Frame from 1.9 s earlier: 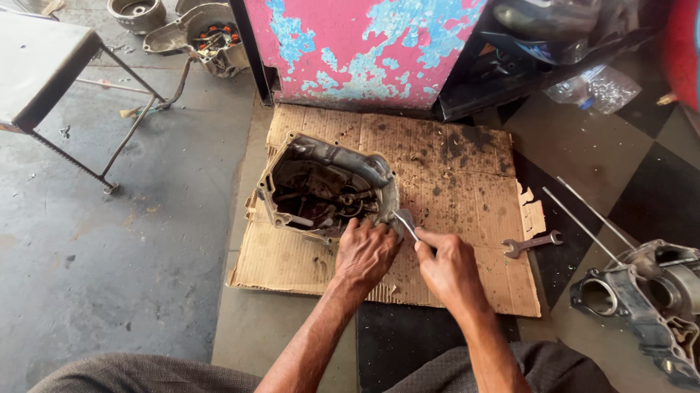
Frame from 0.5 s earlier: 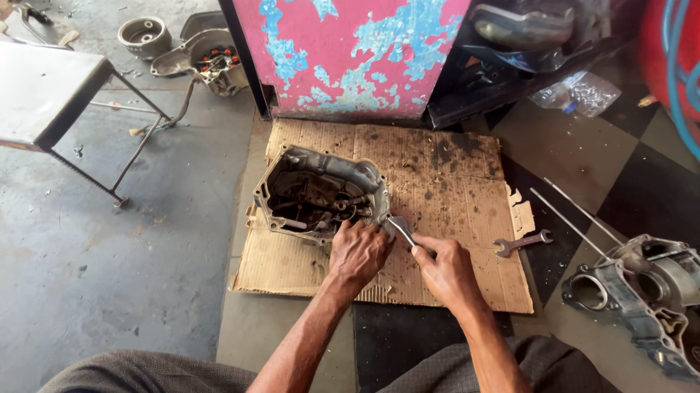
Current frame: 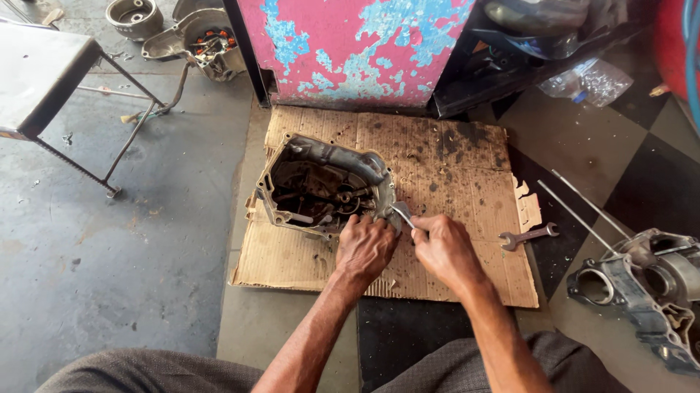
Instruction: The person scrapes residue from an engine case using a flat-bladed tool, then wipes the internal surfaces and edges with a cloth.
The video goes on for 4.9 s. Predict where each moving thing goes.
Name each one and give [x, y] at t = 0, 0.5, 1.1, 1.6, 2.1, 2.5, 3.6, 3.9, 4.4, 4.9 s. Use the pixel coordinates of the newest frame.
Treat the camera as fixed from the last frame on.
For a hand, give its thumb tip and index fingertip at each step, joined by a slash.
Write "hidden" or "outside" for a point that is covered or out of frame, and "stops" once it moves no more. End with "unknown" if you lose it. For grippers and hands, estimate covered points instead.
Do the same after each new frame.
flat-bladed metal scraper: [407, 221] [418, 210] [406, 216] [408, 223] [406, 214] [405, 207] [406, 214] [406, 224] [403, 205] [403, 201]
right hand: [418, 236]/[414, 226] [427, 226]/[425, 214] [417, 231]/[415, 220] [421, 240]/[417, 227] [417, 228]/[413, 216] [418, 224]/[414, 211] [417, 231]/[415, 216] [419, 244]/[416, 228] [416, 220]/[411, 209] [412, 215]/[411, 206]

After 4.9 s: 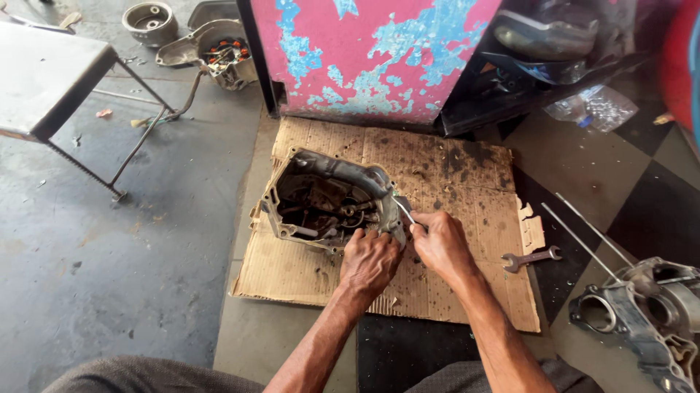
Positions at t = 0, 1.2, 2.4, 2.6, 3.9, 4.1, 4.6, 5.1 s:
flat-bladed metal scraper: [408, 215] [418, 251] [406, 226] [404, 221] [398, 226] [397, 224] [419, 217] [399, 229]
left hand: [387, 255]/[388, 247] [384, 271]/[376, 256] [380, 272]/[380, 257] [378, 271]/[382, 252] [376, 265]/[374, 248] [381, 267]/[375, 250] [380, 260]/[371, 252] [377, 265]/[374, 248]
right hand: [417, 230]/[416, 221] [419, 265]/[421, 241] [410, 233]/[412, 222] [411, 235]/[410, 225] [407, 241]/[403, 234] [403, 234]/[403, 226] [424, 231]/[423, 223] [410, 244]/[407, 235]

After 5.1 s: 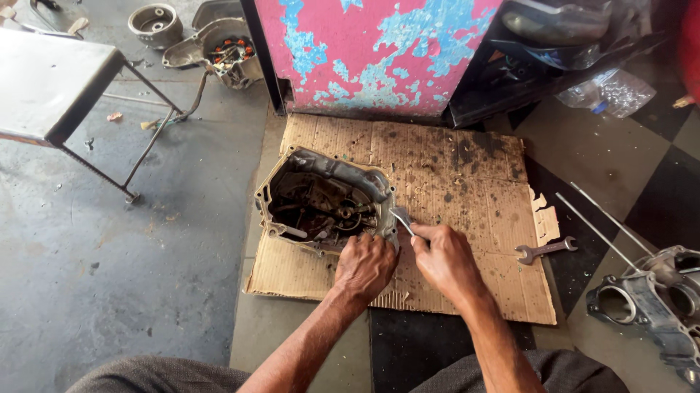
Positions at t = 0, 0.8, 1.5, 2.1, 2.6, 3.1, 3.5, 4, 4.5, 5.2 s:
flat-bladed metal scraper: [407, 226] [408, 212] [407, 225] [407, 223] [402, 212] [433, 213] [407, 226] [406, 221] [402, 207] [409, 228]
right hand: [418, 241]/[415, 232] [422, 230]/[417, 221] [418, 241]/[415, 231] [418, 238]/[414, 228] [407, 215]/[407, 208] [437, 224]/[437, 214] [419, 243]/[417, 230] [418, 234]/[414, 225] [412, 218]/[409, 212] [420, 245]/[419, 233]

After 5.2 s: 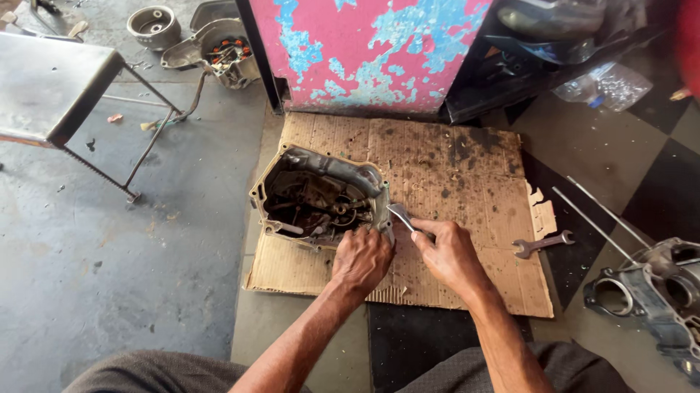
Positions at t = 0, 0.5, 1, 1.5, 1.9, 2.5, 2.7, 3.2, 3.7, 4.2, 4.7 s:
flat-bladed metal scraper: [406, 222] [401, 214] [403, 220] [399, 208] [404, 216] [410, 216] [419, 220] [403, 217] [396, 208] [401, 218] [400, 212]
right hand: [417, 239]/[416, 226] [413, 227]/[408, 219] [414, 234]/[411, 223] [408, 222]/[406, 211] [413, 226]/[409, 216] [416, 237]/[418, 213] [433, 243]/[426, 225] [418, 230]/[416, 221] [404, 223]/[402, 214] [409, 233]/[410, 219] [412, 229]/[411, 215]

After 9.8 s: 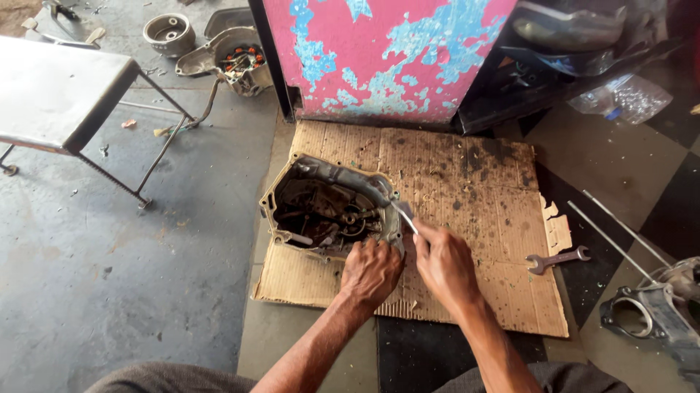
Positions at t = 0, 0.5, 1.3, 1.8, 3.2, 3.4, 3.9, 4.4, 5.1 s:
flat-bladed metal scraper: [409, 222] [408, 215] [457, 229] [459, 234] [434, 256] [426, 251] [419, 234] [421, 241] [419, 235]
left hand: [393, 269]/[390, 250] [391, 266]/[389, 249] [407, 266]/[383, 260] [408, 187]/[403, 179] [395, 272]/[385, 246] [399, 276]/[382, 256] [403, 272]/[390, 251] stops
right hand: [417, 240]/[418, 224] [417, 231]/[416, 218] [458, 253]/[465, 234] [458, 250]/[460, 231] [443, 274]/[444, 254] [431, 270]/[434, 253] [425, 255]/[425, 237] [429, 260]/[428, 243] [429, 253]/[429, 236]

